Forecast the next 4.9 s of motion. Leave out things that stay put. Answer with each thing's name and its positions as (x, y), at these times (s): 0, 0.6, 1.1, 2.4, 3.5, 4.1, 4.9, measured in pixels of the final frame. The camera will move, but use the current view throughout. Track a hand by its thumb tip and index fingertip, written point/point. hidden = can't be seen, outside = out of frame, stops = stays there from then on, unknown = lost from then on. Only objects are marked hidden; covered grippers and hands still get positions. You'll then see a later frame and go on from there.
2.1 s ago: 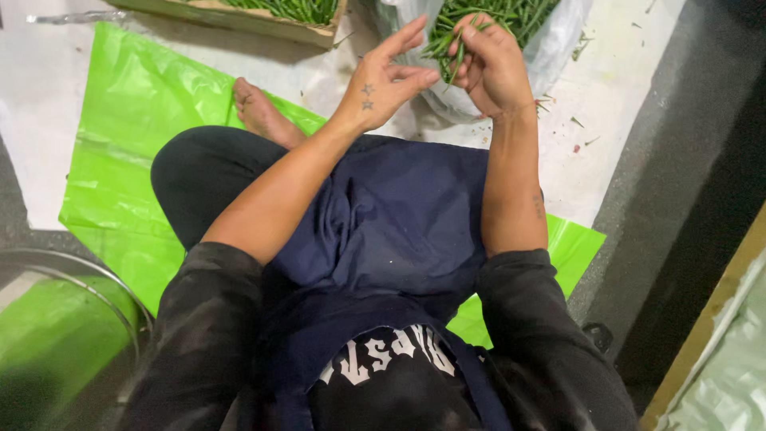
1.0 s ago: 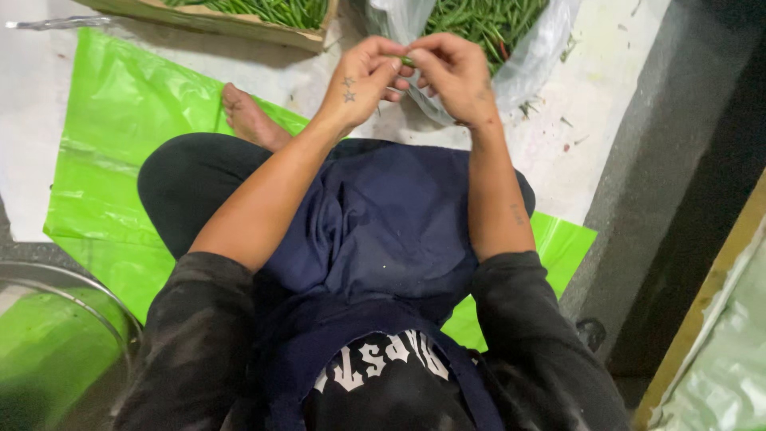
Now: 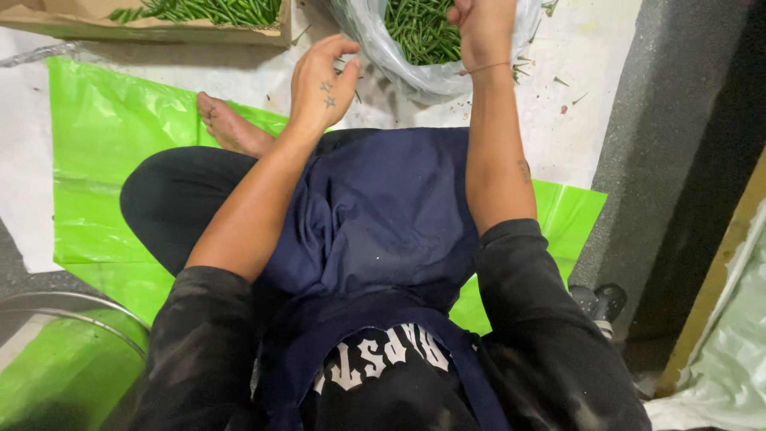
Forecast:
small bunch of green chilies: hidden outside (421, 37) (401, 29) (446, 23) hidden hidden
left hand: (352, 59)/(350, 46) (349, 47)/(349, 36) (355, 42)/(359, 28) (343, 29)/(343, 33) (334, 43)/(341, 47) (347, 47)/(351, 39) (354, 46)/(356, 46)
right hand: outside outside outside/(389, 9) (406, 1)/(402, 5) outside/(433, 8) outside (363, 54)/(358, 63)

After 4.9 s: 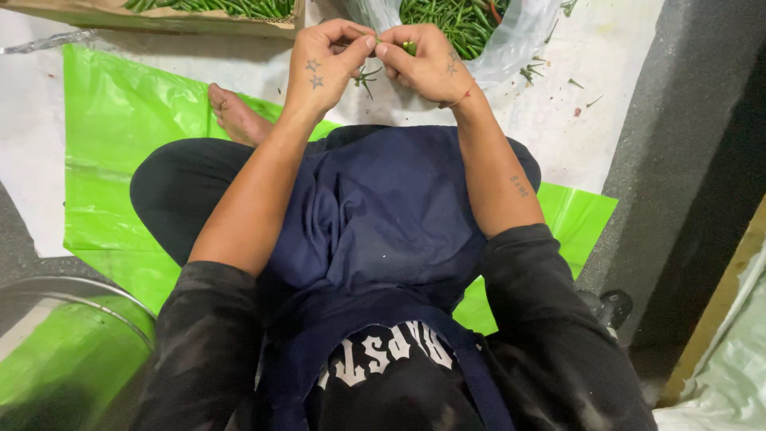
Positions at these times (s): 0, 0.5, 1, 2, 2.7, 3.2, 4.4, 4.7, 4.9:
green chili: hidden hidden hidden hidden hidden hidden (381, 37) outside hidden
left hand: (371, 39)/(374, 39) (358, 42)/(354, 39) (363, 49)/(363, 33) (371, 39)/(372, 54) (366, 51)/(359, 49) (370, 60)/(366, 56) (352, 29)/(356, 43) (358, 52)/(356, 42) (360, 55)/(358, 42)
right hand: (380, 47)/(375, 56) outside outside (383, 29)/(375, 29) outside unknown

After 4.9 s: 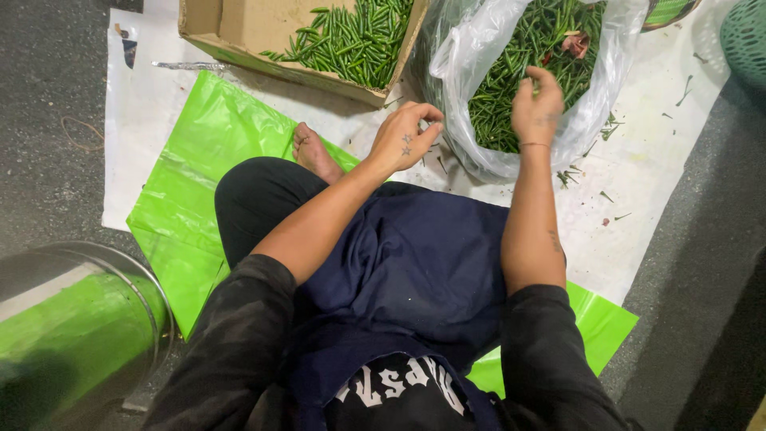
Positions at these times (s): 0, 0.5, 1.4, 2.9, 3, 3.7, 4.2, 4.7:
small bunch of green chilies: hidden hidden hidden hidden hidden (554, 100) (556, 105) (508, 112)
left hand: (439, 129)/(438, 119) (440, 128)/(440, 120) (447, 112)/(450, 110) (438, 133)/(440, 124) (441, 130)/(440, 118) (441, 125)/(441, 115) (440, 128)/(440, 116) (447, 110)/(451, 95)
right hand: (522, 77)/(526, 68) (483, 101)/(492, 98) (465, 122)/(466, 127) (515, 116)/(549, 93) (516, 111)/(548, 89) (565, 75)/(572, 64) (566, 84)/(569, 72) (515, 94)/(516, 85)

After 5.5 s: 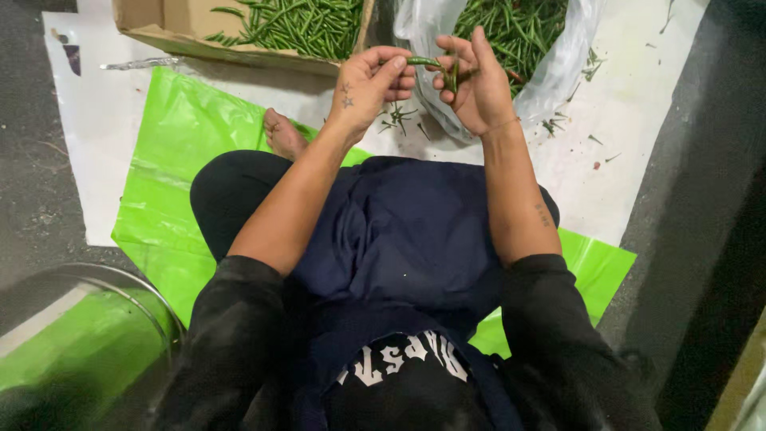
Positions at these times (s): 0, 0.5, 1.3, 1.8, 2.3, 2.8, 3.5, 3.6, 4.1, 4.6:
small bunch of green chilies: (440, 68) (429, 68) (429, 70) (419, 80) (446, 66) (437, 63) (423, 59) (415, 63) (419, 68) (423, 66)
left hand: (398, 60)/(406, 57) (408, 59)/(401, 59) (391, 55)/(394, 59) (401, 73)/(398, 76) (387, 50)/(387, 50) (427, 78)/(422, 75) (401, 49)/(394, 53) (390, 42)/(384, 48) (412, 80)/(418, 42) (415, 70)/(416, 52)
right hand: (478, 32)/(441, 41) (418, 64)/(419, 60) (422, 72)/(417, 65) (412, 85)/(411, 80) (446, 46)/(437, 47) (426, 51)/(422, 54) (415, 58)/(410, 52) (422, 55)/(415, 49) (428, 61)/(418, 58) (428, 69)/(417, 58)

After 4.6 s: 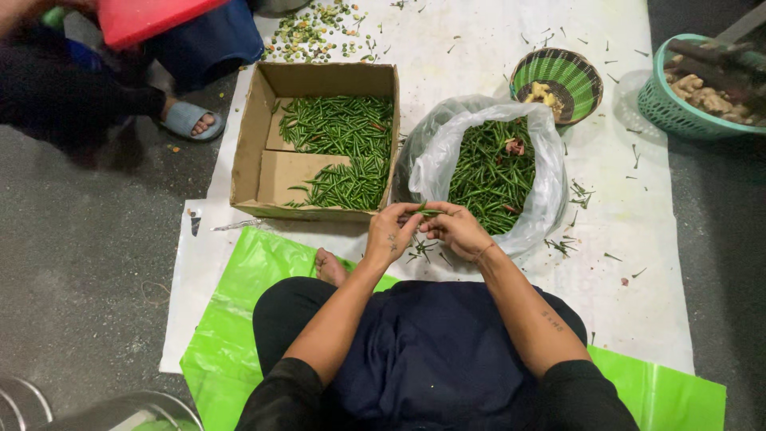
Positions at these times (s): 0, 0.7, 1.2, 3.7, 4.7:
left hand: (419, 216)/(419, 205) (426, 226)/(421, 216) (398, 203)/(400, 205) (416, 224)/(415, 217) (410, 212)/(411, 211)
right hand: (434, 215)/(425, 209) (421, 224)/(420, 224) (421, 213)/(419, 219) (489, 176)/(483, 181) (440, 198)/(422, 201)

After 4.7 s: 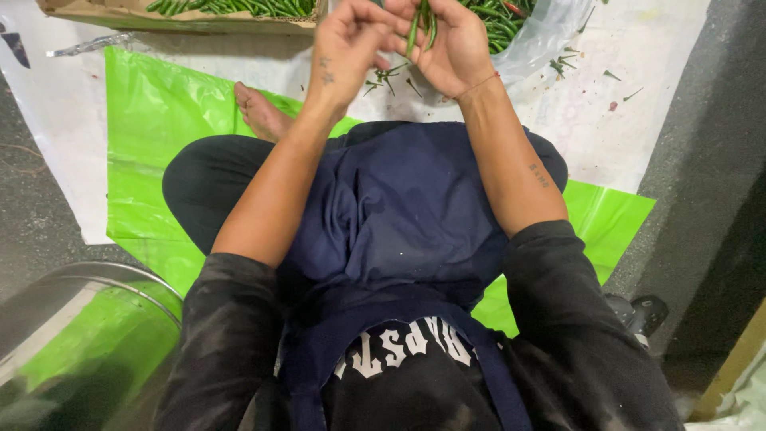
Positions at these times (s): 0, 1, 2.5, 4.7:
small bunch of green chilies: (420, 24) (405, 25) (392, 39) hidden
right hand: outside (415, 16)/(404, 11) (393, 37)/(388, 45) outside

